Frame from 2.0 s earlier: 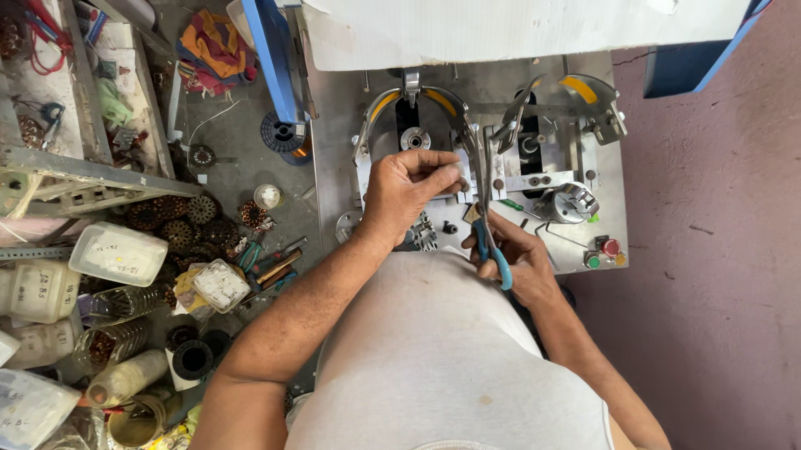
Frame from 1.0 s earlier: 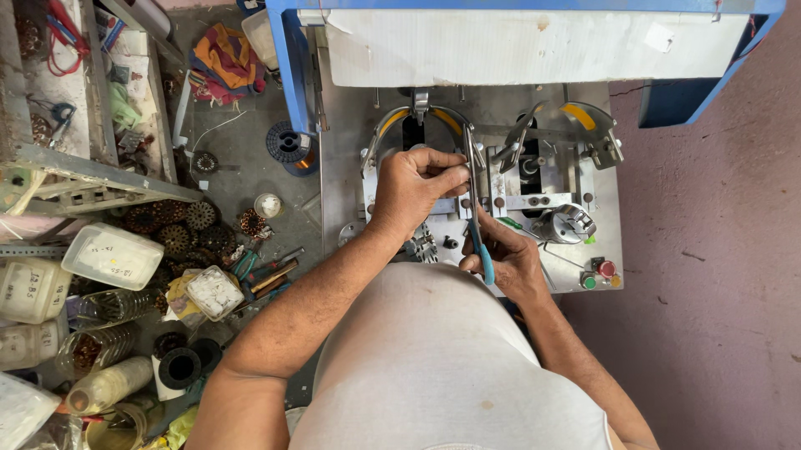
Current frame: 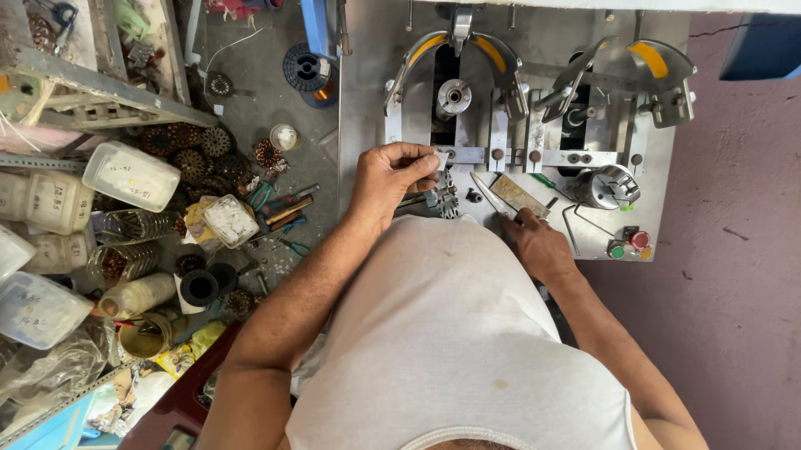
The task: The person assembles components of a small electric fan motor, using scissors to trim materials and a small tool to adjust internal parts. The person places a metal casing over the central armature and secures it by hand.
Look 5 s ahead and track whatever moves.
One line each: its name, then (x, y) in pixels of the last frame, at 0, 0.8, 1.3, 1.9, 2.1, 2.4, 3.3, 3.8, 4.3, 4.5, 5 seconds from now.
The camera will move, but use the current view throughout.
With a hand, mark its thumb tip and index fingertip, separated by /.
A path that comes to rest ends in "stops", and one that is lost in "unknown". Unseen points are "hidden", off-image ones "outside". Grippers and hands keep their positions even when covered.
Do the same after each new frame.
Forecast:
blue-handled scissors: (507, 212) (493, 231) stops
slotted motor stator with shaft: (441, 200) (441, 200) (436, 192) (425, 198) (424, 198) (423, 200) (418, 196) (413, 196) (409, 198) (415, 198) (432, 193)
small insulation strip: (442, 159) (438, 163) (431, 176) hidden hidden hidden hidden hidden hidden hidden hidden
left hand: (434, 160)/(435, 154) (436, 173)/(431, 172) (417, 190)/(414, 181) (416, 203)/(411, 189) (415, 205)/(409, 191) (414, 206)/(408, 193) (409, 207)/(404, 189) (407, 210)/(403, 199) (406, 213)/(400, 198) (413, 214)/(402, 192) (434, 220)/(411, 163)
right hand: (515, 235)/(502, 209) (445, 183)/(445, 167) (436, 182)/(435, 173) (425, 188)/(422, 182) (424, 189)/(421, 183) (422, 188)/(424, 183) (419, 186)/(419, 180) (417, 199)/(415, 190) (418, 199)/(413, 187) (424, 197)/(416, 184) (488, 206)/(485, 190)

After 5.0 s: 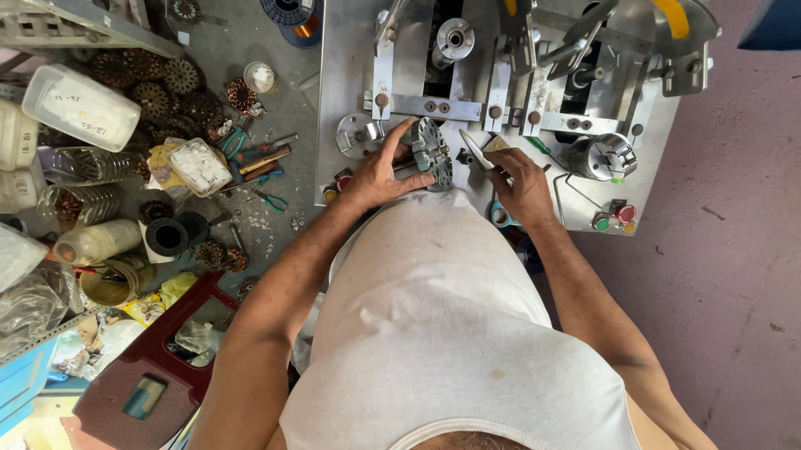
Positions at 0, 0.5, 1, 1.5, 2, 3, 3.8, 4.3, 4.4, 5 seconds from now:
slotted motor stator with shaft: (429, 154) (453, 139) (457, 144) (494, 174) (554, 188) (526, 74) (590, 24) (586, 31) (588, 30) outside
slotted steel block: hidden hidden hidden (532, 171) (549, 179) (633, 93) (667, 56) (668, 58) (670, 57) outside
left hand: (429, 183)/(409, 119) (458, 167)/(439, 99) (469, 181)/(445, 112) (494, 219)/(498, 141) (557, 227)/(580, 150) (463, 47)/(479, 25) outside (570, 14)/outside (576, 18)/outside outside
right hand: (487, 172)/(485, 155) (475, 192)/(483, 171) (456, 202)/(471, 183) (536, 180)/(531, 154) (556, 147)/(545, 149) (618, 129)/(650, 57) (642, 90)/(691, 25) (642, 90)/(696, 25) (644, 89)/(699, 23) outside

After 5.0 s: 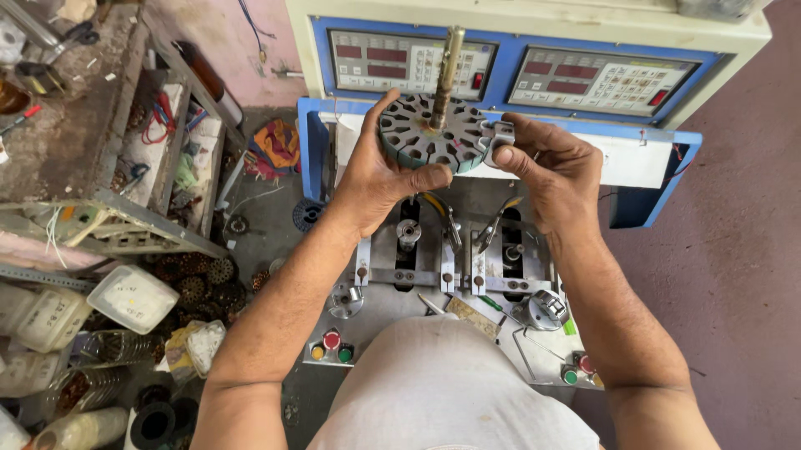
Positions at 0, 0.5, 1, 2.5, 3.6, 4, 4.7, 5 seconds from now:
slotted motor stator with shaft: (434, 130) (450, 65) (453, 66) (446, 80) (386, 305) (390, 305) (385, 305) (384, 308)
slotted steel block: (501, 138) (526, 65) (532, 66) (518, 81) (509, 285) (509, 297) (508, 309) (500, 307)
left hand: (440, 172)/(397, 94) (456, 69)/(417, 40) (460, 88)/(420, 37) (452, 101)/(412, 53) (400, 326)/(369, 277) (400, 331)/(376, 278) (393, 334)/(372, 282) (388, 333)/(366, 285)
right hand: (499, 152)/(509, 121) (532, 61)/(530, 41) (536, 69)/(541, 44) (525, 81)/(529, 56) (510, 293)/(515, 274) (508, 308)/(515, 287) (510, 323)/(513, 293) (503, 320)/(508, 292)

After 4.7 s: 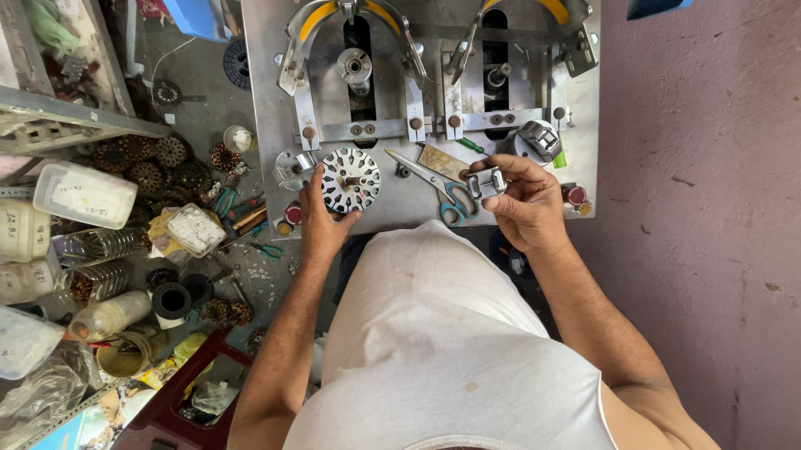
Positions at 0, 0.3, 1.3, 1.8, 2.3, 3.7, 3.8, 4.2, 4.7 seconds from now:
slotted steel block: (487, 184) (476, 182) (376, 206) (399, 200) (411, 186) (399, 187) (397, 186) (390, 190) (388, 199)
thin hex key: (525, 186) (525, 186) (525, 186) (518, 178) (509, 185) (414, 192) (412, 191) (408, 198) (410, 207)
left hand: (360, 217)/(319, 165) (354, 219)/(312, 171) (389, 225)/(372, 185) (405, 213)/(399, 183) (422, 197)/(412, 172) (406, 195)/(392, 172) (404, 194)/(388, 173) (397, 193)/(381, 180) (395, 204)/(376, 190)
right hand: (489, 201)/(493, 161) (480, 198)/(486, 161) (387, 219)/(387, 193) (525, 188)/(526, 181) (513, 192)/(509, 173) (432, 219)/(419, 194) (428, 218)/(416, 194) (416, 220)/(406, 186) (421, 220)/(406, 199)

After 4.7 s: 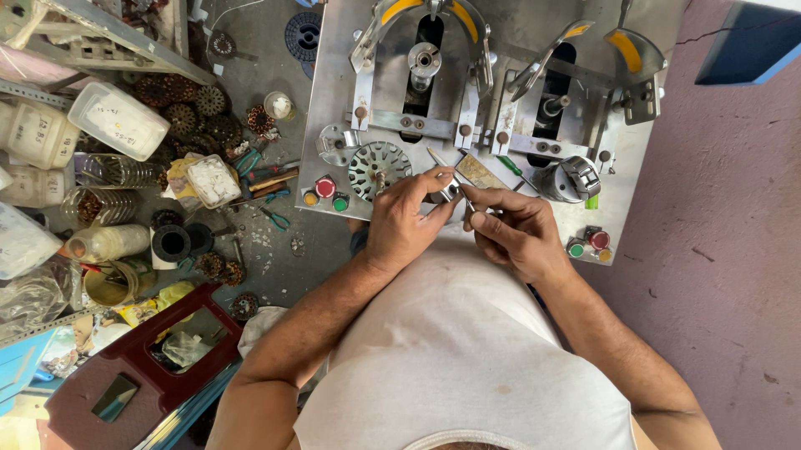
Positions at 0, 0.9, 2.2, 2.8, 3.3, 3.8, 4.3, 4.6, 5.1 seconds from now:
slotted steel block: (448, 190) (465, 202) (469, 159) (478, 146) (486, 166) (494, 175) (506, 184) (506, 168) (493, 126)
small steel clamp piece: hidden hidden hidden hidden hidden (554, 165) (626, 145) (563, 148) hidden
thin hex key: (468, 202) (519, 194) (501, 162) (525, 125) (519, 133) (590, 139) (655, 112) (601, 104) (527, 71)
left hand: (453, 197)/(441, 177) (470, 217)/(470, 191) (479, 173)/(474, 145) (484, 163)/(481, 136) (492, 186)/(490, 153) (497, 193)/(490, 148) (509, 203)/(511, 167) (516, 191)/(516, 141) (492, 148)/(479, 110)
right hand: (476, 218)/(465, 194) (505, 202)/(511, 191) (484, 158)/(488, 137) (526, 131)/(532, 93) (505, 143)/(503, 156) (566, 145)/(567, 163) (637, 124)/(644, 153) (576, 123)/(573, 139) (502, 94)/(501, 116)

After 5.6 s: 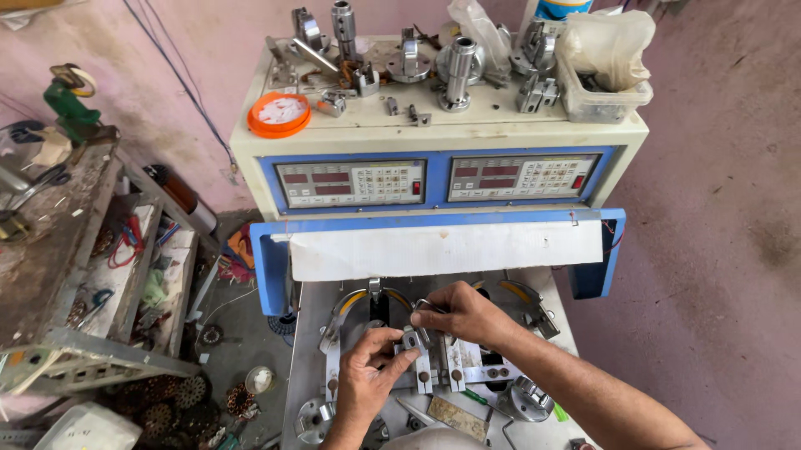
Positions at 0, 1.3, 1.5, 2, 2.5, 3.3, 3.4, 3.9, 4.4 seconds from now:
slotted steel block: (409, 340) (406, 320) (402, 315) (404, 311) stops
clear plastic bag of parts: (483, 40) outside outside (584, 2) (568, 20) stops
left hand: (415, 354)/(402, 337) (404, 328)/(399, 315) (401, 324)/(396, 312) (404, 321)/(397, 308) stops
right hand: (419, 317)/(425, 323) (575, 9)/(581, 4) (612, 34)/(619, 25) (601, 39)/(614, 18) (507, 77)/(515, 82) (514, 78)/(512, 80) (508, 80)/(511, 84) (534, 78)/(515, 76) (518, 63)/(503, 43)

